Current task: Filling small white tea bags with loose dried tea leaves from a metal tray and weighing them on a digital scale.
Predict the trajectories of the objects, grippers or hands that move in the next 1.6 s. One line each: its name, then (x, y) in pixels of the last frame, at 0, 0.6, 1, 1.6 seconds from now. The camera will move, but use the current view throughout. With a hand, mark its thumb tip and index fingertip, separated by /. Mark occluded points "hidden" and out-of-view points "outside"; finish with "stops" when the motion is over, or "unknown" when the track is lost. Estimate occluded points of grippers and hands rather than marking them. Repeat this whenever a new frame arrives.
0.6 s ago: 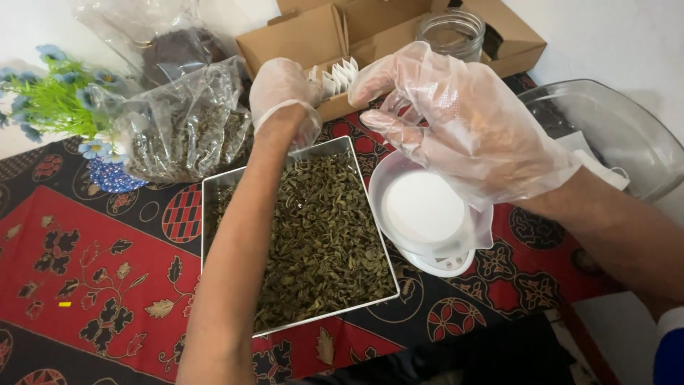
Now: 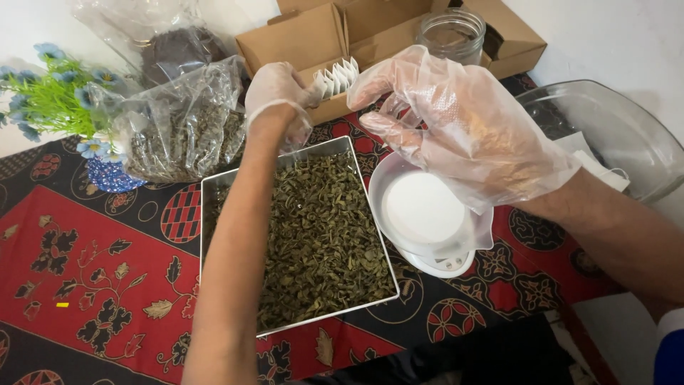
left hand: (318, 97)/(307, 91) (324, 100)/(320, 95) (327, 98)/(319, 88) (328, 94)/(325, 80)

